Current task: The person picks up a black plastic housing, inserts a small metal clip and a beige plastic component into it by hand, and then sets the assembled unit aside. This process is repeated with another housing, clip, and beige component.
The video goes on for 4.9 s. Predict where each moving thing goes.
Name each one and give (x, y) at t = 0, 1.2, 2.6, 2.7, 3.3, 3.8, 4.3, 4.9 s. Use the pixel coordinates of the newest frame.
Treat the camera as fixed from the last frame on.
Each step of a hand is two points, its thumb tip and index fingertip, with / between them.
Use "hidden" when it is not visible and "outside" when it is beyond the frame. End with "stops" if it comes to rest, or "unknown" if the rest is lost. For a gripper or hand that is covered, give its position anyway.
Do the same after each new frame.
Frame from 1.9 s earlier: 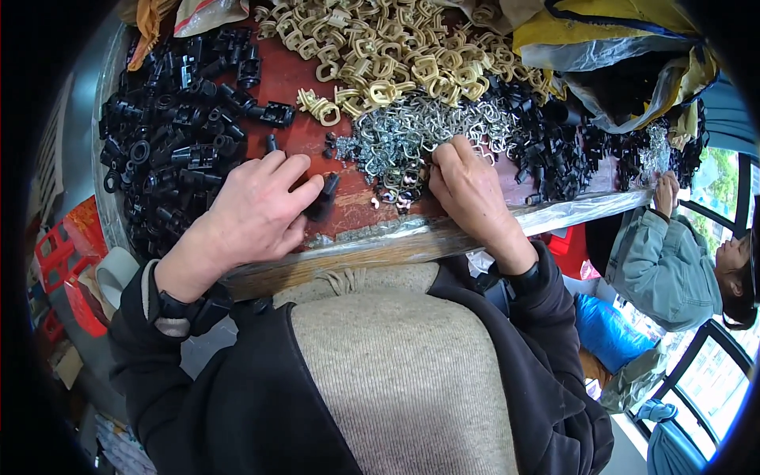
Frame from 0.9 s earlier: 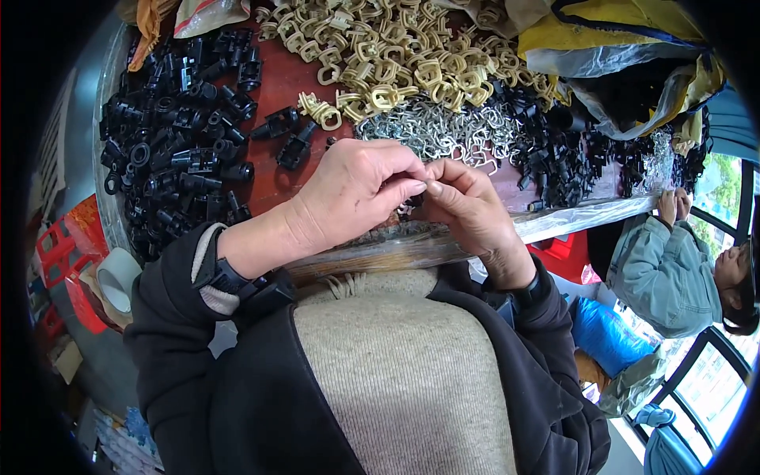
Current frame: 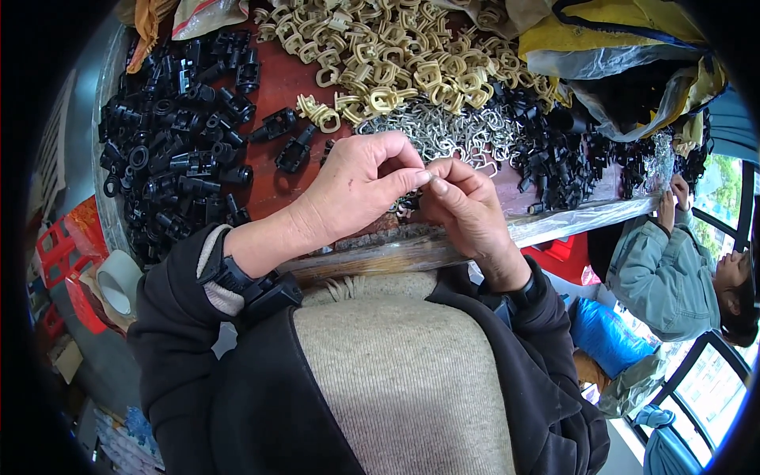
black plastic housing: hidden hidden (375, 174) (386, 177) (397, 178) (398, 184) (401, 187) (398, 199)
small metal clip: (429, 178) (431, 185) (420, 189) (414, 190) (412, 190) (405, 195) hidden hidden
left hand: (422, 175)/(414, 175) (426, 184)/(420, 190) (366, 182)/(383, 153) (371, 179)/(391, 156) (381, 186)/(400, 160) (372, 177)/(395, 177) (387, 189)/(402, 190) (392, 206)/(401, 205)
right hand: (435, 182)/(425, 179) (429, 190)/(440, 186) (422, 194)/(431, 189) (417, 194)/(426, 189) (415, 198)/(424, 194) (412, 197)/(420, 193) (408, 209)/(406, 199) (407, 217)/(412, 208)

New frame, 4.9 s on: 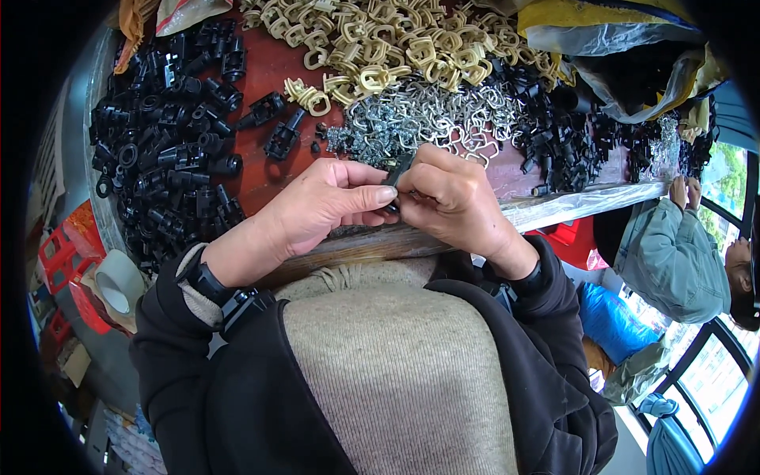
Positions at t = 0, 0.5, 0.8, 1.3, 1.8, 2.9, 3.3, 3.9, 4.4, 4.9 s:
black plastic housing: (394, 182) (400, 177) (401, 177) (401, 161) (410, 161) (408, 158) (405, 169) (299, 145) (278, 171) (266, 192)
metal wire loop: hidden hidden (478, 131) (474, 133) (422, 184) hidden hidden hidden hidden hidden
left hand: (388, 189)/(398, 188) (383, 181)/(399, 177) (385, 183)/(400, 178) (382, 172)/(393, 161) (387, 168)/(402, 158) (390, 169)/(406, 163) (393, 181)/(406, 175) (288, 167)/(291, 131) (267, 194)/(269, 161) (263, 222)/(255, 183)
right hand: (405, 200)/(409, 190) (431, 176)/(438, 171) (487, 129)/(491, 122) (475, 138)/(478, 145) (423, 190)/(423, 198) (419, 176)/(426, 173) (408, 189)/(433, 168) (425, 184)/(431, 160) (495, 149)/(508, 130) (512, 141)/(523, 129)

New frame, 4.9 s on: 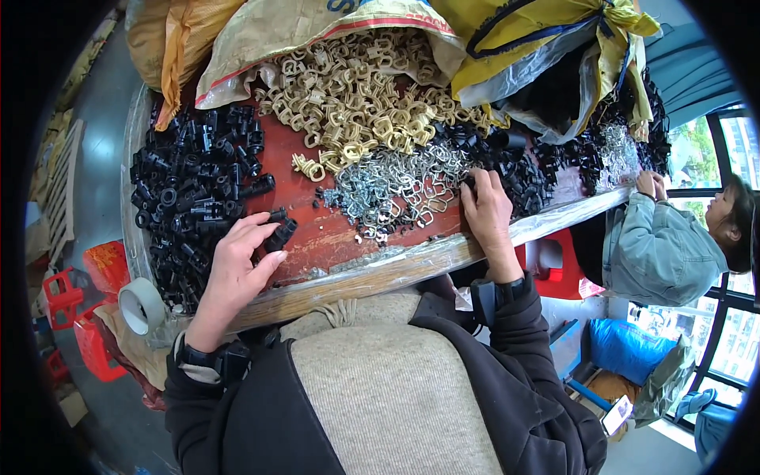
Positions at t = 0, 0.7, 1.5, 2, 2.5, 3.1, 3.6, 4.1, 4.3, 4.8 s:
black plastic housing: (280, 235) (278, 278) (291, 292) (289, 293) (284, 282) (293, 252) (314, 256) (325, 251) (323, 249) (354, 263)
beige plastic component: hidden hidden hidden hidden hidden (492, 137) (487, 175) (473, 177) (470, 172) (436, 214)
left hand: (277, 258)/(272, 228) (281, 294)/(276, 268) (281, 300)/(283, 272) (279, 301)/(284, 274) (280, 292)/(279, 266) (301, 271)/(294, 243) (319, 274)/(315, 249) (329, 268)/(328, 246) (325, 264)/(325, 244) (342, 270)/(350, 259)
right hand: (466, 187)/(473, 175) (466, 186)/(471, 184) (466, 205)/(467, 203) (465, 204)/(467, 201) (486, 157)/(492, 147) (482, 152)/(494, 141) (481, 177)/(490, 166) (478, 179)/(488, 175) (473, 175)/(483, 174) (438, 221)/(439, 208)

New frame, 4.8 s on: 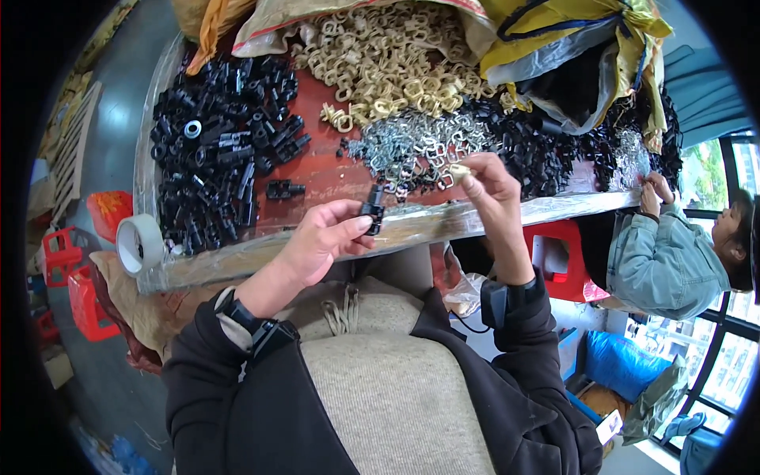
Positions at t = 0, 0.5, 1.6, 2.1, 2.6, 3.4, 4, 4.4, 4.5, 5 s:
black plastic housing: (372, 211) (381, 245) (383, 234) (389, 228) (383, 222) (377, 225) (378, 213) (365, 215) (357, 217) (352, 227)
beige plastic component: (458, 173) (385, 239) (382, 239) (386, 232) (380, 229) (377, 223) (376, 219) (362, 222) (354, 225) (349, 233)
left hand: (359, 216)/(367, 209) (363, 230)/(382, 242) (372, 236)/(388, 241) (378, 229)/(392, 230) (369, 231)/(381, 220) (371, 223)/(382, 228) (371, 213)/(380, 213) (357, 216)/(367, 209) (350, 218)/(358, 214) (340, 227)/(347, 223)
right hand: (460, 179)/(461, 169) (393, 252)/(381, 226) (456, 196)/(455, 187) (490, 179)/(494, 173) (424, 228)/(427, 218) (379, 244)/(395, 226) (534, 132)/(545, 119) (530, 132)/(542, 118) (530, 130)/(546, 118) (586, 140)/(565, 123)

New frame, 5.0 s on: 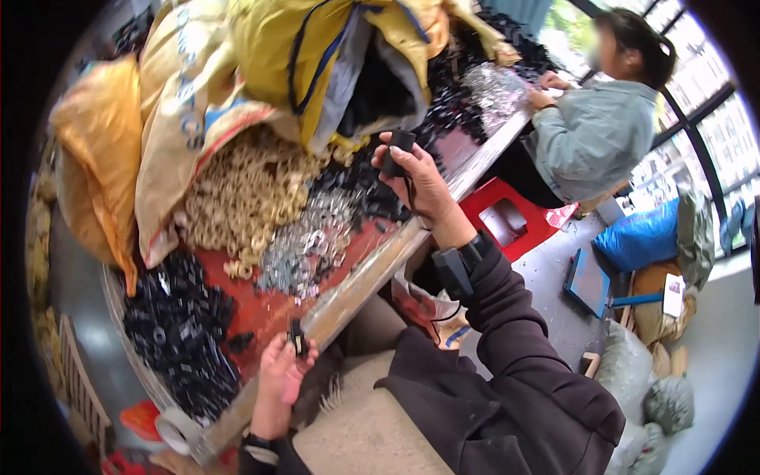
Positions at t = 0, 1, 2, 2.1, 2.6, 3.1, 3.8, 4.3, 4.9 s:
black plastic housing: (298, 338) (306, 341) (295, 323) (298, 322) (306, 334) (302, 319) (424, 260) hidden hidden
black plastic outer sleeve: (397, 154) (328, 324) (318, 316) (321, 319) (331, 338) (326, 323) (444, 274) hidden hidden
left hand: (290, 344)/(294, 337) (298, 340)/(307, 329) (307, 329)/(295, 303) (308, 329)/(297, 303) (316, 342)/(298, 306) (311, 328)/(309, 305) (297, 348)/(298, 330) (260, 343)/(243, 323) (252, 345)/(246, 342)
right hand: (405, 140)/(384, 140) (340, 341)/(320, 316) (325, 327)/(306, 297) (328, 331)/(308, 302) (343, 369)/(302, 316) (332, 343)/(293, 305) (467, 251)/(426, 244) (458, 246)/(464, 234) (296, 293)/(297, 290)

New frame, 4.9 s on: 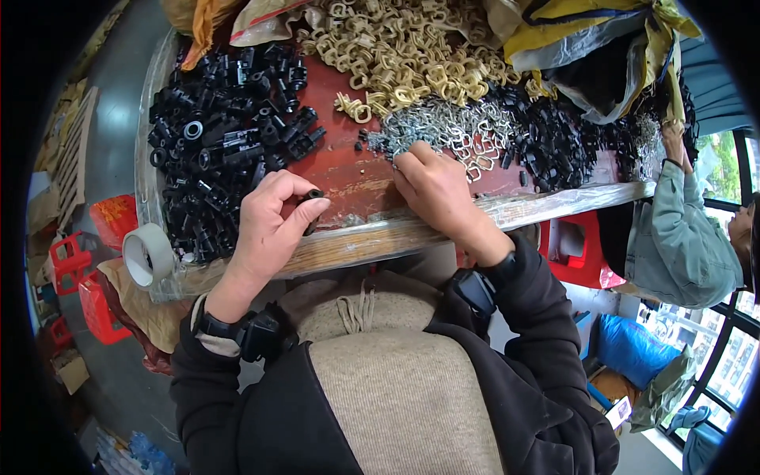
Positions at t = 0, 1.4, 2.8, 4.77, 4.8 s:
black plastic housing: (309, 198) (339, 184) (366, 186) (407, 193) (407, 196)
left hand: (318, 201)/(311, 193) (362, 182)/(359, 176) (399, 193)/(393, 195) (403, 204)/(419, 199) (404, 208)/(419, 201)
right hand: (401, 172)/(406, 170) (377, 170)/(377, 179) (403, 194)/(401, 199) (411, 214)/(411, 208) (412, 217)/(411, 211)

